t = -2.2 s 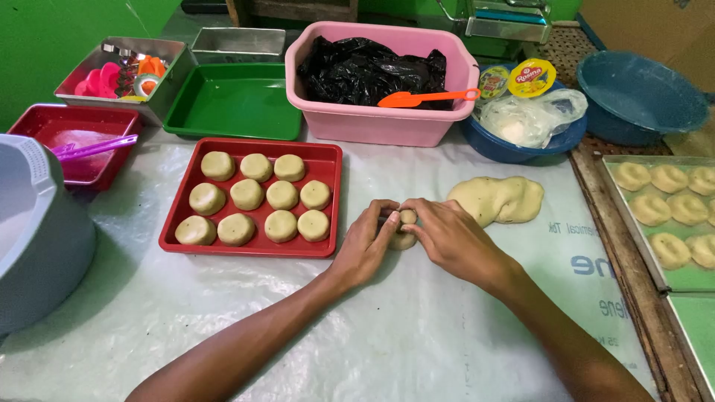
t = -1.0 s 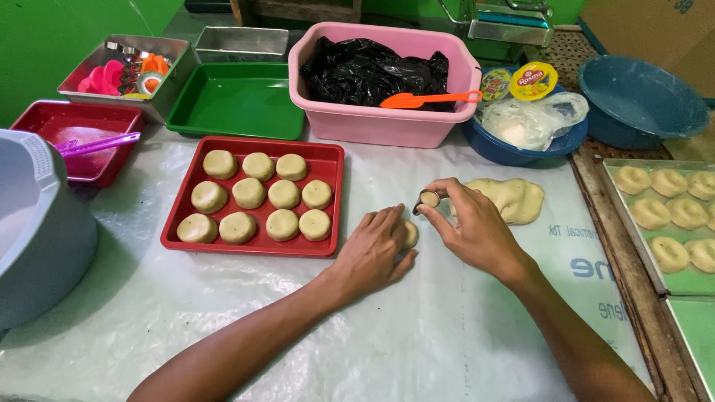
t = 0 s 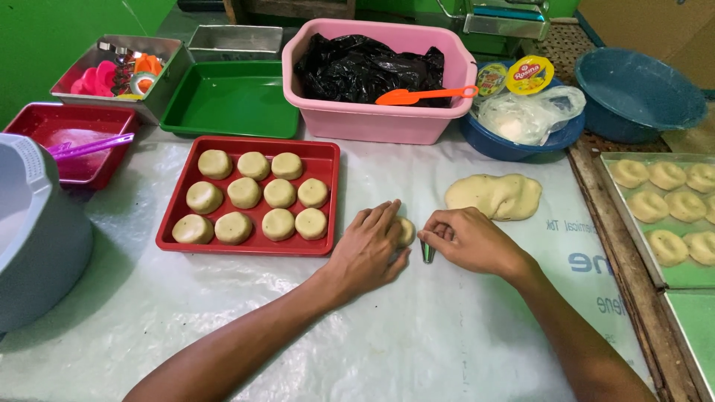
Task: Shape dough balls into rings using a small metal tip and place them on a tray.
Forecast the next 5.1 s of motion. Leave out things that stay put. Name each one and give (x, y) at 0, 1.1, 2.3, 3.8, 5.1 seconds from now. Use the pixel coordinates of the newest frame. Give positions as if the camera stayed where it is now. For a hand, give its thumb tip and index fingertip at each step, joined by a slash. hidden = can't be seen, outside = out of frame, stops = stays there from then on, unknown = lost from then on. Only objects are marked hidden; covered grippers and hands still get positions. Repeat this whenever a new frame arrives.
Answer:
round dough piece: (403, 232) (398, 231) outside (671, 310) (671, 310)
round dough piece: (313, 193) (313, 193) (313, 193) (313, 193) (296, 193)
left hand: (406, 250)/(395, 229) (391, 235)/(390, 218) (646, 362)/(656, 325) (386, 262)/(388, 250) (364, 253)/(358, 237)
right hand: (430, 240)/(430, 240) (405, 239)/(402, 221) outside (453, 242)/(449, 236) (290, 200)/(293, 188)

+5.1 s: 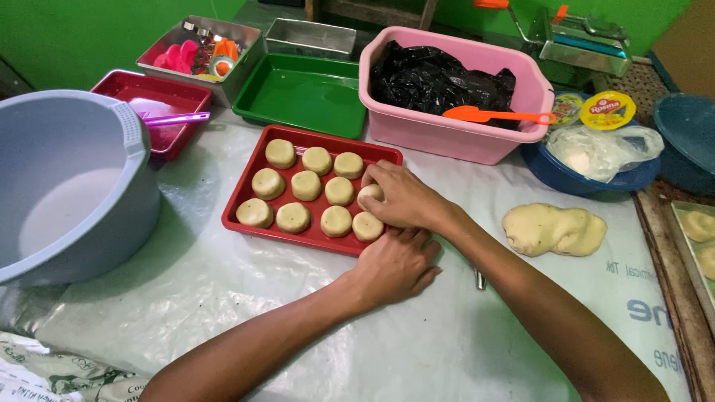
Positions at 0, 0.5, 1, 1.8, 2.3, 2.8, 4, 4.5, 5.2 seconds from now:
small metal piping tip: (480, 279) (480, 279) (480, 279) (480, 279) (480, 273) (478, 250) (462, 233) stops
round dough piece: (370, 197) (373, 203) (416, 185) (452, 251) (454, 246) (458, 244) (454, 250) stops
left hand: (434, 269)/(427, 251) (437, 274)/(427, 257) (439, 274)/(435, 254) (449, 266)/(459, 234) (452, 285)/(456, 245) (459, 300)/(467, 251) (448, 277)/(449, 228) (450, 278)/(460, 226) (448, 278)/(463, 230)
right hand: (366, 203)/(368, 192) (373, 218)/(370, 198) (421, 182)/(416, 171) (456, 243)/(452, 232) (488, 272)/(497, 267) (484, 245)/(492, 237) (473, 240)/(473, 233) (470, 242)/(468, 221) (475, 246)/(472, 225)

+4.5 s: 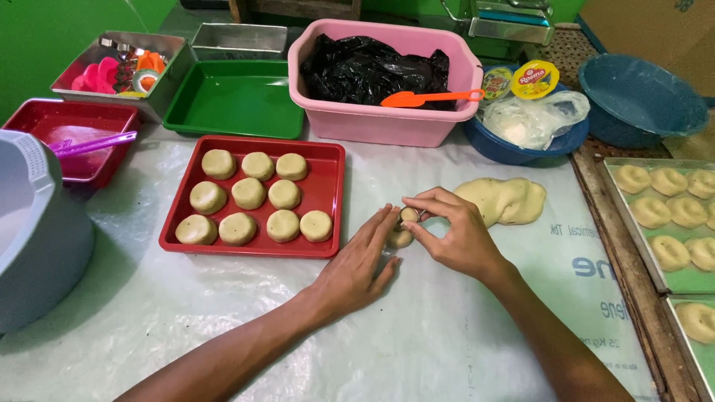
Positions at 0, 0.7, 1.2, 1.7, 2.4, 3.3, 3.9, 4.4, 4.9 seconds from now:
small metal piping tip: (408, 217) (407, 218) (407, 220) (403, 221) (404, 226) (409, 222) (405, 222) (407, 220) (424, 209)
left hand: (394, 263)/(397, 210) (392, 262)/(400, 214) (386, 251)/(399, 216) (380, 250)/(392, 222) (383, 257)/(392, 228) (385, 254)/(396, 224) (382, 254)/(381, 233) (385, 258)/(382, 236) (400, 262)/(400, 233)
right hand: (407, 224)/(402, 204) (412, 227)/(407, 207) (410, 228)/(406, 209) (405, 228)/(403, 209) (408, 232)/(405, 213) (412, 233)/(410, 210) (407, 233)/(402, 211) (409, 230)/(405, 210) (424, 217)/(429, 202)

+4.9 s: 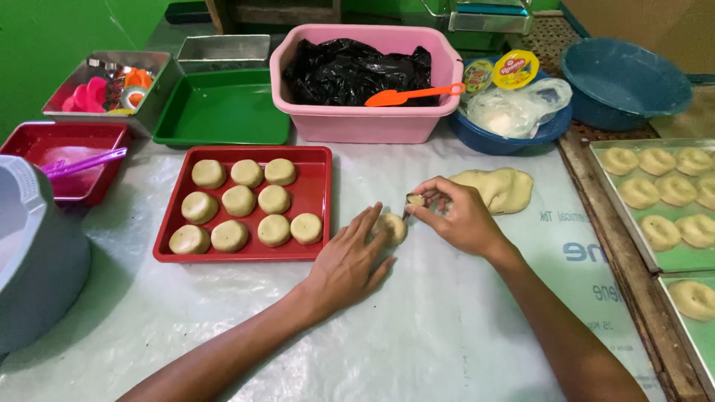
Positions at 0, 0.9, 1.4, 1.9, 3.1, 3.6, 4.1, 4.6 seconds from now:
small metal piping tip: (412, 204) (432, 257) (430, 249) (423, 249) stops
round dough piece: (391, 230) (396, 228) (396, 228) (396, 227) (441, 209) outside outside outside
left hand: (390, 258)/(390, 230) (397, 245)/(387, 230) (398, 249)/(389, 232) (393, 238)/(396, 214) (427, 215)/(417, 173) (633, 324)/(657, 275) (691, 371)/outside (660, 368)/(712, 333)
right hand: (411, 212)/(415, 196) (426, 249)/(428, 247) (425, 254)/(429, 242) (409, 216)/(406, 201) (439, 208)/(431, 184) outside outside outside

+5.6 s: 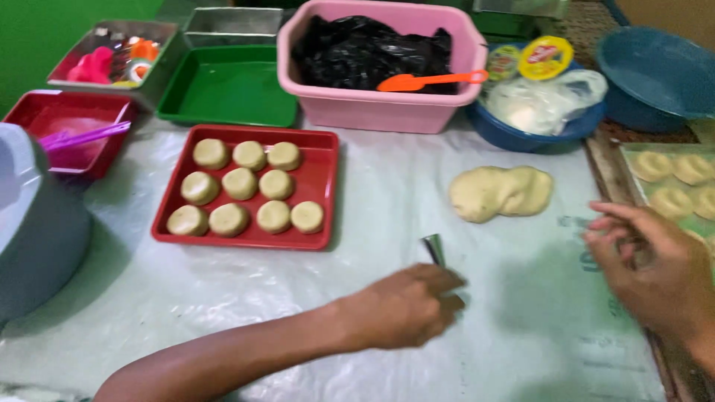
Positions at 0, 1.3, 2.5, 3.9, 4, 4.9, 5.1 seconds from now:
small metal piping tip: (435, 250) (435, 250) (435, 250) (431, 255) (434, 252) (408, 200) (410, 198)
round dough piece: (284, 155) (273, 154) (295, 164) (385, 221) (385, 222) (382, 215) (384, 215)
left hand: (446, 320)/(451, 308) (341, 242)/(338, 218) (338, 238)/(339, 216) (375, 237)/(378, 185) (374, 236)/(379, 185) (387, 229)/(377, 184) (390, 230)/(380, 187)
right hand: (595, 245)/(601, 205) (270, 162)/(264, 150) (288, 167)/(290, 155) (414, 256)/(426, 239) (416, 254)/(427, 241) (404, 196)/(410, 186) (409, 192)/(414, 181)

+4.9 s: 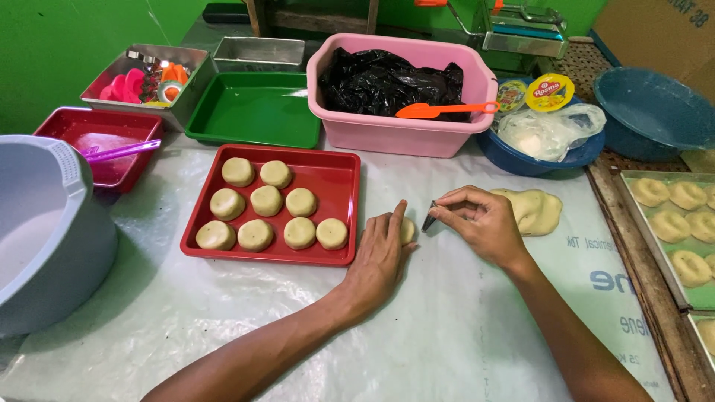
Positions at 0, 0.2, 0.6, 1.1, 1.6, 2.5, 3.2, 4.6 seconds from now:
small metal piping tip: (431, 217) (433, 215) (426, 215) (424, 222) (422, 228) (424, 228) (421, 234) (419, 240)
round dough piece: (406, 231) (408, 232) (415, 245) (413, 243) (413, 245) (418, 249) (416, 252) (415, 256)
left hand: (415, 244)/(405, 201) (419, 246)/(409, 204) (428, 268)/(411, 210) (423, 266)/(407, 210) (424, 267)/(407, 211) (412, 237)/(416, 230) (411, 236)/(410, 234) (406, 246)/(407, 246)
right hand: (432, 213)/(437, 203) (437, 209)/(441, 198) (429, 220)/(431, 205) (424, 232)/(425, 220) (419, 242)/(420, 233) (422, 239)/(421, 215) (422, 245)/(419, 223) (421, 253)/(418, 232)

